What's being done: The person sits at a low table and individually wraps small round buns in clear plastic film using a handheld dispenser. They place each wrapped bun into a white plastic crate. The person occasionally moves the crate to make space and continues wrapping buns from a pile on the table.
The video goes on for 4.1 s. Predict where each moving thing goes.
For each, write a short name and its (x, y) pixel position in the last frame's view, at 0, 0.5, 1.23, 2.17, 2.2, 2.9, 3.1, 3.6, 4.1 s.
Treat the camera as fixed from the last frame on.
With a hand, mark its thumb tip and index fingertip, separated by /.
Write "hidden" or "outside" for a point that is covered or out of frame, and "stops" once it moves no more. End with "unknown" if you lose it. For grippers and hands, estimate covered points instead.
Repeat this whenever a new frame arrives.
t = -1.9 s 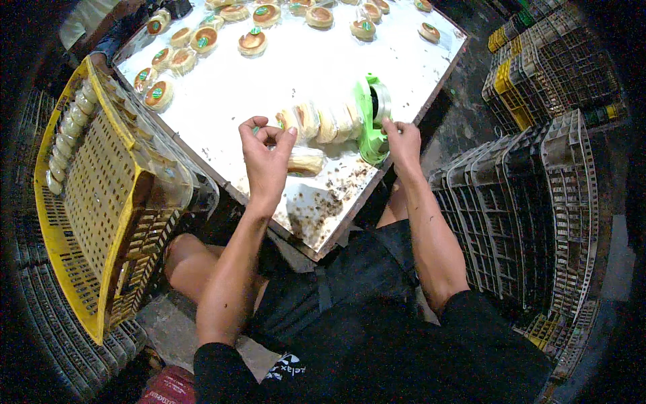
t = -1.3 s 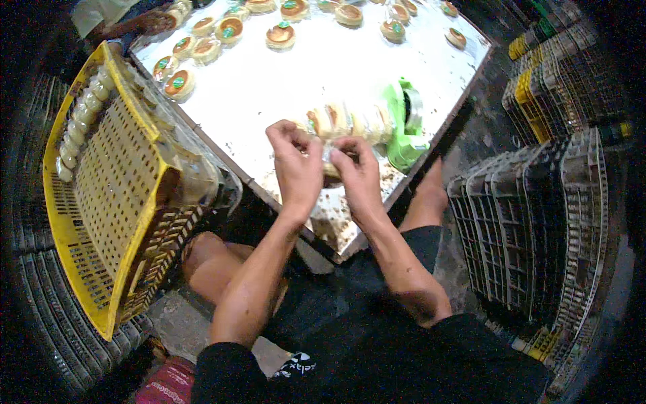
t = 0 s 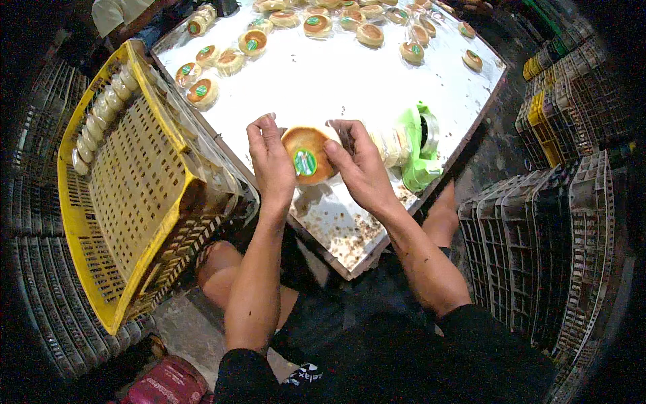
round bun in clear wrapper: (308, 156) (354, 210) (337, 220) (350, 223) (350, 226) (348, 193) (352, 191) (358, 198) (348, 213)
left hand: (273, 118)/(275, 117) (306, 151)/(313, 162) (322, 134)/(319, 154) (354, 162)/(330, 134) (353, 165)/(322, 133) (345, 167)/(337, 176) (334, 160)/(321, 165) (340, 167)/(329, 168) (346, 169)/(331, 168)
right hand: (331, 138)/(333, 125) (406, 155)/(402, 151) (396, 152)/(390, 147) (363, 182)/(368, 162) (366, 181)/(370, 164) (376, 172)/(382, 167) (423, 160)/(431, 152) (427, 181)/(423, 186) (356, 186)/(356, 167)

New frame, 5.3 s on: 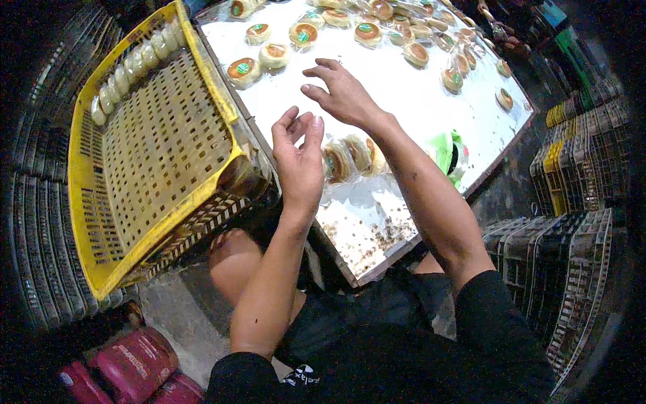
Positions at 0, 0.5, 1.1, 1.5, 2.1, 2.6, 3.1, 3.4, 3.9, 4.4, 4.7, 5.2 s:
round bun in clear wrapper: (274, 57) (274, 57) (370, 176) (391, 224) (390, 202) (383, 219) (392, 187) (391, 200) (380, 205) (354, 172) (314, 166) hidden
row of wrapped buns: (358, 157) (358, 157) (358, 157) (358, 157) (358, 157) (358, 157) (358, 157) (358, 157) (358, 157) (358, 157) (346, 162) (395, 88)
left hand: (315, 119)/(296, 112) (287, 105)/(284, 100) (349, 121)/(351, 126) (375, 167)/(374, 175) (388, 171)/(390, 174) (394, 192)/(378, 154) (377, 164)/(362, 168) (385, 173)/(374, 178) (370, 178)/(363, 182) (359, 169)/(336, 134) (336, 175)/(303, 128) (357, 131)/(363, 46)
right hand: (304, 87)/(307, 73) (271, 82)/(279, 65) (398, 171)/(402, 153) (460, 188)/(453, 186) (397, 207)/(419, 172) (400, 197)/(404, 183) (449, 192)/(456, 182) (457, 185)/(454, 191) (418, 203)/(408, 211) (376, 181)/(377, 166) (373, 163)/(374, 131) (416, 124)/(402, 55)

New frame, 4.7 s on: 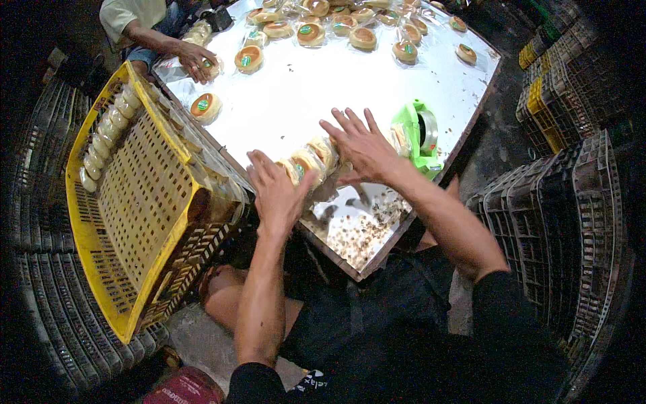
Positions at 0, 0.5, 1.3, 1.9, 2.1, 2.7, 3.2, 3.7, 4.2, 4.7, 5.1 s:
round bun in clear wrapper: (205, 107) (205, 107) (205, 107) (205, 107) (205, 107) (214, 120) (318, 145) (370, 201) (351, 215) (324, 180) (347, 202)
row of wrapped buns: (315, 162) (309, 78) (180, 210) (171, 211) stops
left hand: (310, 176)/(265, 142) (291, 132)/(264, 56) (182, 242)/(165, 188) (334, 178)/(320, 128) (334, 136)/(301, 104) (293, 104)/(256, 95) (304, 121)/(271, 116) (331, 156)/(334, 161) (322, 144)/(314, 142) (327, 144)/(328, 144) (347, 158)/(309, 117)
right hand: (341, 155)/(332, 124) (348, 105)/(305, 47) (203, 181)/(186, 177) (307, 102)/(318, 66) (290, 110)/(304, 90) (240, 139)/(238, 126) (309, 155)/(337, 126) (405, 162)/(399, 157) (415, 140)/(403, 138) (341, 168)/(350, 137) (365, 160)/(364, 148)

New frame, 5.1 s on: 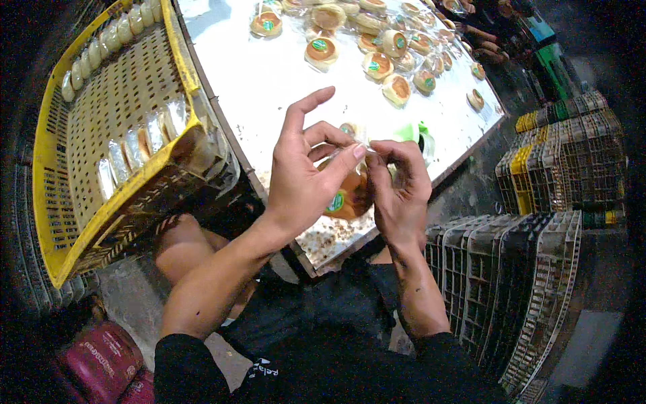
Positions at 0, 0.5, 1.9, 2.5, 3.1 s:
round bun in clear wrapper: (348, 194) (362, 169) (345, 146) (342, 138) hidden
round bun in clear wrapper: (396, 90) (396, 90) (396, 90) (402, 88) (363, 173)
left hand: (359, 149)/(334, 95) (364, 150)/(352, 153) (348, 123)/(342, 117) (342, 108)/(329, 109) (352, 112)/(344, 118)
right hand: (370, 157)/(376, 146) (380, 158)/(379, 160) (364, 147)/(365, 138) (393, 83)/(414, 83) (392, 150)/(388, 140)

